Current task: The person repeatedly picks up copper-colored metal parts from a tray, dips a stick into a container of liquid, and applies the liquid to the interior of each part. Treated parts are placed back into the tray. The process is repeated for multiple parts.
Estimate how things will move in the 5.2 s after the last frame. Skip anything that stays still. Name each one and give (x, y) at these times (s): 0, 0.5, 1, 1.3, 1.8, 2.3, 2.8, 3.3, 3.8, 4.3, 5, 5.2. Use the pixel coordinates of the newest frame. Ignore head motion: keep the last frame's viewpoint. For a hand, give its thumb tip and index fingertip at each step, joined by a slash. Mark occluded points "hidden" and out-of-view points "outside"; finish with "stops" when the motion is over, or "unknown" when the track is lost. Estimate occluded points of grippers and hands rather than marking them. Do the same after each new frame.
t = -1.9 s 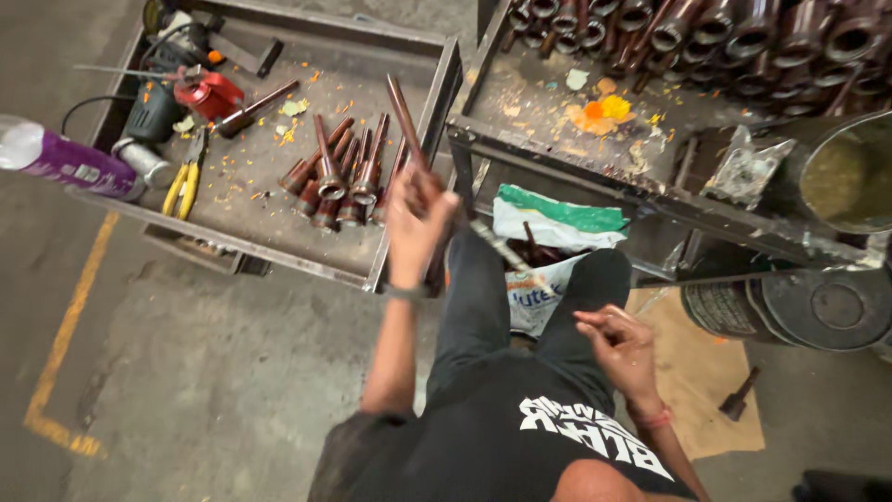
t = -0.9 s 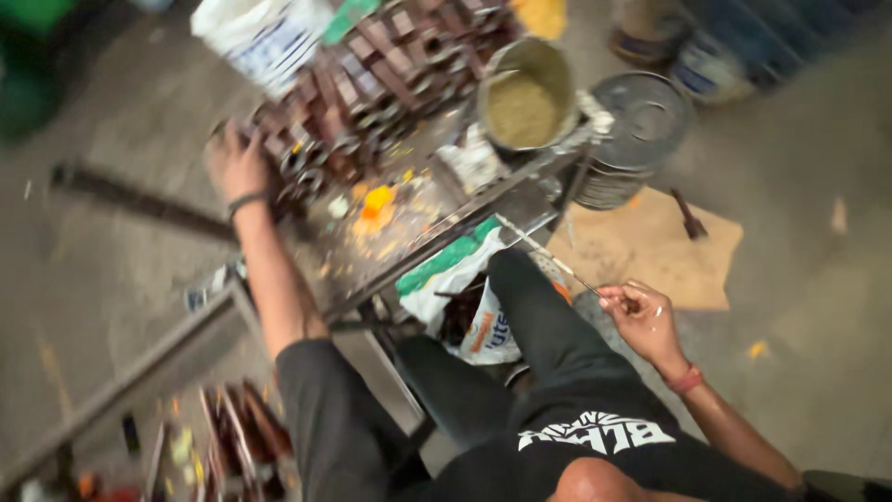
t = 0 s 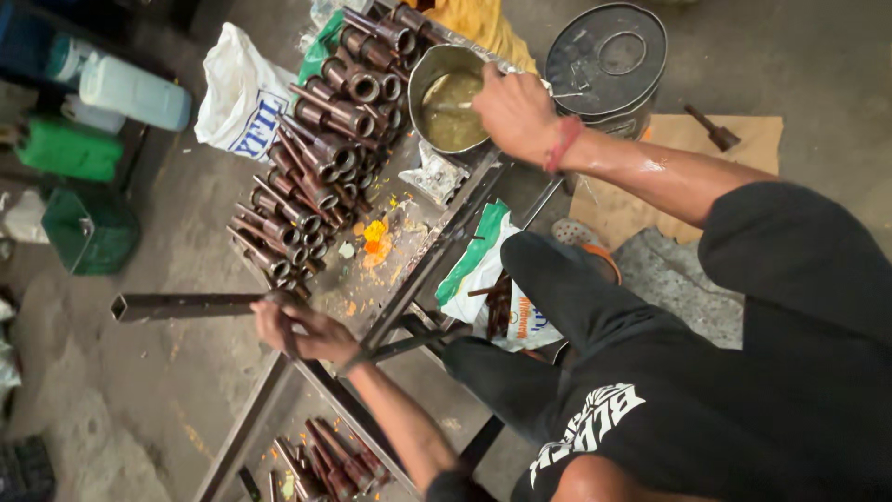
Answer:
thin applicator stick: (477, 105) (517, 137) (508, 157) (512, 277) (479, 359) (469, 382) (481, 377) (480, 385) (473, 393) (499, 306) (545, 244) (569, 226)
copper-colored metal part: (286, 323) (393, 410) (434, 375) (406, 380) (390, 402) (386, 428) (414, 410) (393, 430) (317, 458) (334, 461) (332, 477) (332, 477)
left hand: (286, 305)/(273, 305) (386, 394)/(397, 386) (412, 361)/(425, 363) (392, 370)/(402, 367) (390, 374)/(393, 376) (395, 388)/(395, 396) (443, 360)/(440, 359) (432, 378)/(433, 378) (376, 426)/(345, 444) (366, 470)/(341, 487) (254, 258)/(250, 242) (252, 267)/(250, 273)
right hand: (493, 113)/(499, 110) (565, 146)/(553, 140) (577, 164)/(566, 162) (578, 269)/(572, 269) (514, 351)/(499, 352) (515, 365)/(494, 369) (501, 372)/(493, 371) (503, 377)/(493, 378) (527, 371)/(523, 373) (554, 304)/(548, 304) (611, 278)/(601, 264) (619, 262)/(611, 246)

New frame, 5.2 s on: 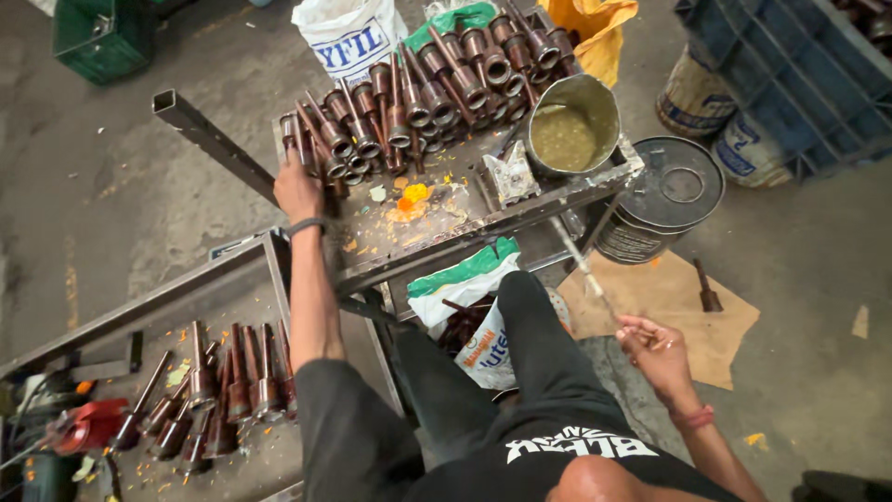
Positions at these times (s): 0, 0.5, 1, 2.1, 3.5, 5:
thin applicator stick: (592, 283) (613, 171) (583, 146) (574, 222) (469, 336) (411, 381)
copper-colored metal part: (300, 146) (368, 277) (417, 328) (399, 314) (400, 313) (249, 371)
left hand: (304, 150)/(298, 154) (399, 326)/(365, 308) (442, 387)/(422, 358) (418, 307)/(411, 297) (441, 322)/(419, 300) (297, 365)/(281, 370)
right hand: (618, 334)/(617, 318) (653, 222)/(652, 215) (604, 169)/(606, 162) (618, 274)/(615, 260) (481, 339)/(475, 338) (478, 380)/(471, 377)

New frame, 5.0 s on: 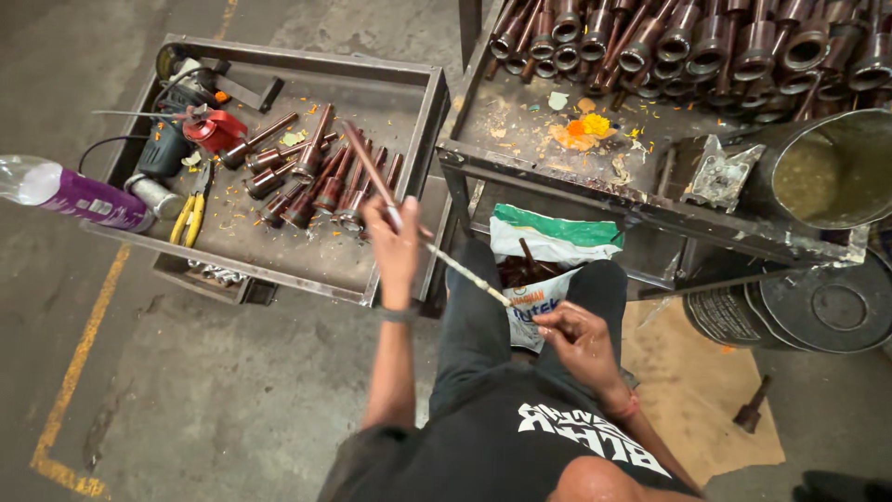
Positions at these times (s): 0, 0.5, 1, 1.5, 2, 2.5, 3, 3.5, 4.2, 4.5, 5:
thin applicator stick: (485, 286) (555, 290) (625, 289) (675, 323) (858, 283) (868, 249) (838, 296) (807, 284) (583, 343) (577, 338) (572, 333)
copper-colored metal part: (376, 179) (340, 168) (339, 177) stops
copper-colored metal part: hidden hidden hidden (532, 14) (487, 169) (498, 243) (515, 251) (519, 253) (505, 242) (517, 259) (523, 279)
left hand: (413, 203)/(394, 196) (343, 189)/(325, 171) (485, 76)/(476, 57) (536, 45)/(538, 23) (501, 235)/(478, 166) (522, 293)/(501, 225) (534, 303)/(537, 253) (526, 284)/(537, 249) (497, 241)/(513, 236) (530, 271)/(536, 253) (563, 315)/(560, 291)
right hand: (542, 328)/(538, 321) (585, 324)/(583, 317) (649, 340)/(647, 333) (686, 381)/(689, 374) (874, 377)/(880, 356) (879, 298)/(882, 284) (850, 354)/(847, 333) (834, 355)/(828, 335) (620, 391)/(614, 377) (600, 373)/(596, 361) (566, 347)/(567, 345)

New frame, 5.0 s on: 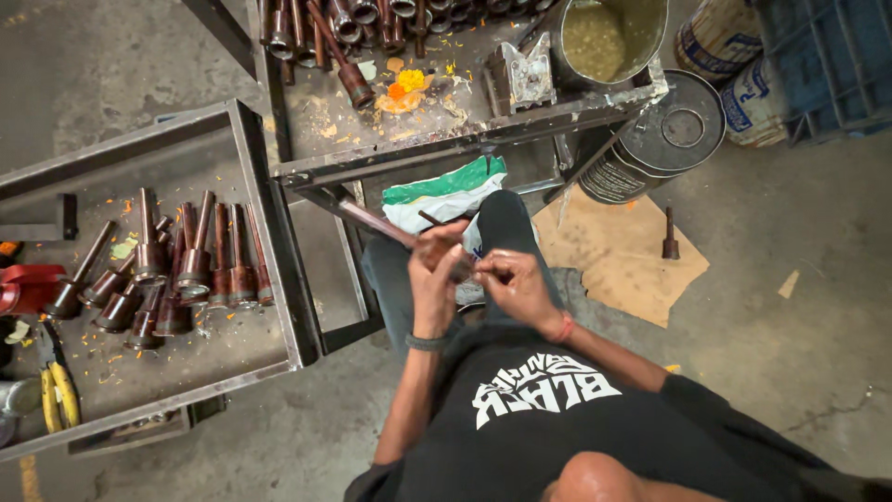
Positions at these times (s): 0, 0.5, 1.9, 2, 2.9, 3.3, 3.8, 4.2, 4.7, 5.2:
thin applicator stick: (474, 261) (470, 263) (422, 105) (430, 104) (416, 98) (420, 80) (459, 98) stops
copper-colored metal part: (407, 240) (389, 232) (211, 259) (209, 259) (209, 261) (211, 259) (210, 261) (213, 270) (211, 261) (211, 254)
small soaked rag: hidden hidden hidden hidden hidden hidden (596, 26) (583, 59) (565, 21) (585, 7)
left hand: (457, 250)/(444, 231) (438, 233)/(425, 234) (228, 283)/(194, 291) (228, 284)/(192, 290) (229, 280)/(192, 291) (229, 284)/(189, 293) (226, 285)/(189, 296) (230, 288)/(188, 301) (228, 284)/(190, 294) (229, 281)/(196, 290)
right hand: (477, 275)/(476, 273) (469, 275)/(468, 273) (464, 95)/(452, 79) (447, 76)/(438, 68) (424, 111)/(423, 107) (428, 103)/(430, 102) outside (567, 64)/(587, 45) (567, 7)/(566, 5) outside

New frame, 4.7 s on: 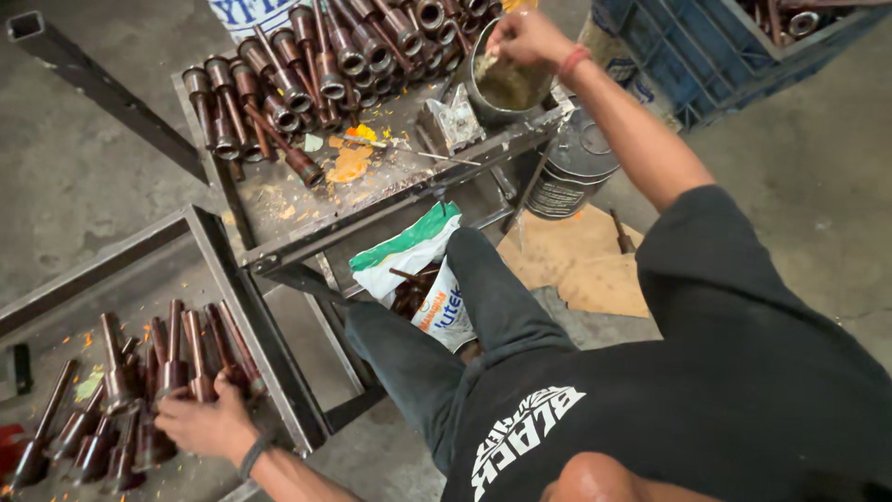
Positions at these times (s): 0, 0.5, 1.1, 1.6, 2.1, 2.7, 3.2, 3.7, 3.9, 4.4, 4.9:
copper-colored metal part: (199, 360) (198, 353) (196, 351) (205, 336) (358, 266) (341, 266) (356, 265) (373, 275) (380, 284) stops
small soaked rag: (486, 61) (499, 49) (493, 47) (490, 65) (405, 237) (406, 267) (425, 267) (440, 275) (449, 282) (443, 251) (427, 261)
left hand: (221, 379)/(183, 400) (222, 376)/(188, 395) (222, 373)/(192, 386) (247, 359)/(234, 325) (344, 265)/(357, 254) (372, 266)/(355, 249) (403, 271)/(372, 242) (413, 281)/(383, 261) (419, 293)/(391, 272) (398, 287)/(378, 269) (404, 285)/(382, 269)
right hand: (485, 50)/(483, 49) (499, 35)/(496, 32) (492, 43)/(489, 40) (491, 66)/(485, 59) (405, 238)/(402, 233) (406, 275)/(398, 273) (423, 276)/(421, 275) (435, 265)/(427, 266) (443, 276)/(443, 279) (452, 255)/(443, 250) (443, 276)/(430, 268)

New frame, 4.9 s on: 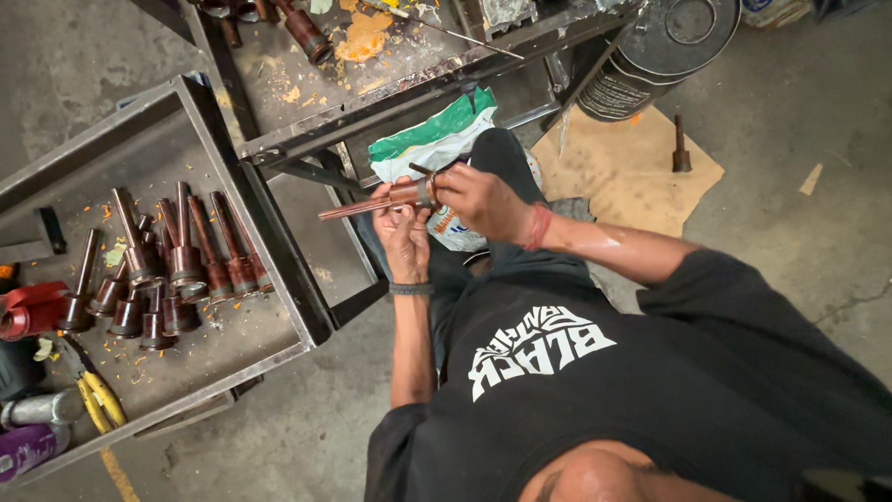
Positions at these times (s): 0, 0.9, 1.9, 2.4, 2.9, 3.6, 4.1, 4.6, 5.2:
copper-colored metal part: (386, 201) (395, 202) (382, 226) (377, 221) (381, 223) (385, 209) (404, 202) (405, 188) (405, 190)
small soaked rag: (436, 185) (448, 212) (439, 203) (429, 218) (436, 209) (441, 216) (458, 199) (456, 195) (461, 192)
left hand: (410, 207)/(387, 183) (411, 212)/(400, 186) (415, 192)/(402, 199) (405, 187)/(395, 197) (411, 186)/(403, 198) (405, 190)/(427, 201) (405, 190)/(424, 187) (434, 188)/(421, 183) (426, 184)/(415, 176)
right hand: (454, 205)/(438, 195) (465, 212)/(452, 212) (453, 208)/(441, 198) (443, 228)/(429, 222) (451, 215)/(436, 208) (451, 222)/(441, 215) (456, 194)/(444, 190) stops

